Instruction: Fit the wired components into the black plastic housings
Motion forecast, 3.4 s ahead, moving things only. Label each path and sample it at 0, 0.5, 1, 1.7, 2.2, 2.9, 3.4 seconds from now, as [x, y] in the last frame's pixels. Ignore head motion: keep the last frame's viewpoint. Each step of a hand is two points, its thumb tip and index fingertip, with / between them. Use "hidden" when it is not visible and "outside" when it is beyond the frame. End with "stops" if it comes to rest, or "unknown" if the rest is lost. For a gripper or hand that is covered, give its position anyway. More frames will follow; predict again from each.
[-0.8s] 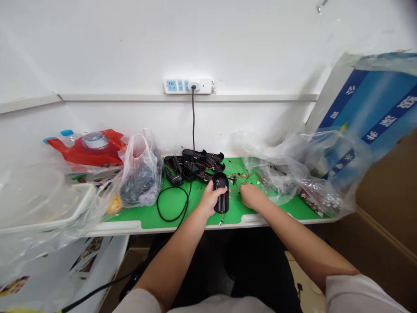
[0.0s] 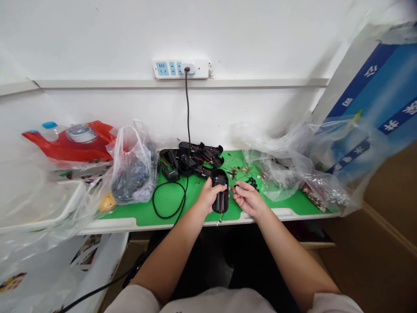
black plastic housing with wires: [220, 190] [221, 192] [222, 193] [223, 193] [222, 193] [223, 192] [227, 200]
left hand: [226, 187]/[221, 180] [228, 189]/[223, 180] [228, 190]/[224, 179] [228, 190]/[223, 177] [226, 190]/[223, 177] [229, 189]/[224, 177] [234, 199]/[231, 189]
right hand: [237, 190]/[236, 184] [236, 188]/[235, 183] [235, 189]/[233, 187] [232, 189]/[229, 191] [229, 193]/[226, 198] [229, 193]/[226, 200] [240, 185]/[233, 173]

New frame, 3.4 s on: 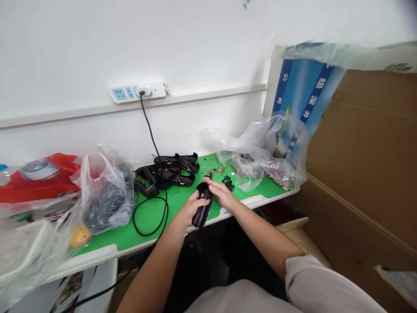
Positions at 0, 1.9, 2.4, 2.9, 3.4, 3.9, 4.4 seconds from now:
black plastic housing with wires: [183, 179] [216, 185] [201, 196] [192, 185] [191, 185] [197, 188] [200, 195]
left hand: [209, 202]/[207, 193] [125, 311]/outside [198, 197]/[203, 190] [189, 183]/[189, 179] [190, 184]/[189, 179] [198, 187]/[197, 184] [204, 191]/[200, 186]
right hand: [210, 188]/[205, 178] [227, 178]/[223, 176] [207, 182]/[196, 179] [195, 211]/[197, 215] [197, 204]/[200, 206] [209, 208]/[212, 210] [224, 179]/[225, 183]

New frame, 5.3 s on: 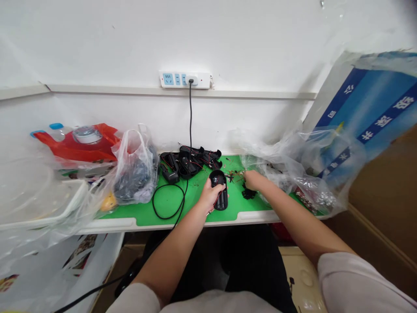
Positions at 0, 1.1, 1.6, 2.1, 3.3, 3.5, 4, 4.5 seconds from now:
black plastic housing with wires: [220, 190] [223, 192] [223, 193] [224, 194] [222, 193] [223, 194] [222, 191] [227, 207]
left hand: [225, 186]/[220, 179] [229, 189]/[224, 181] [229, 190]/[225, 181] [229, 192]/[225, 180] [227, 191]/[223, 179] [229, 192]/[225, 180] [228, 190]/[225, 182] [238, 215]/[236, 191]
right hand: [248, 184]/[245, 183] [235, 189]/[235, 189] [235, 191]/[233, 190] [233, 191]/[232, 190] [228, 195]/[225, 199] [229, 196]/[227, 202] [230, 191]/[226, 189] [236, 196]/[233, 182]

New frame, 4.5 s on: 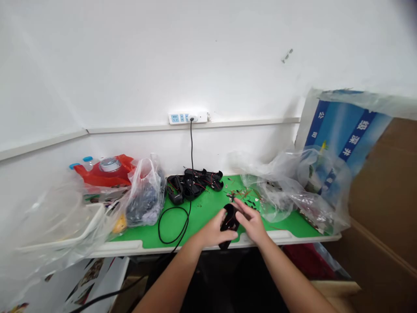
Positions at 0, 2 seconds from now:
black plastic housing with wires: [214, 183] [238, 188]
left hand: [238, 233]/[236, 209] [185, 276]/[188, 284]
right hand: [236, 214]/[233, 201] [248, 184]/[244, 176]

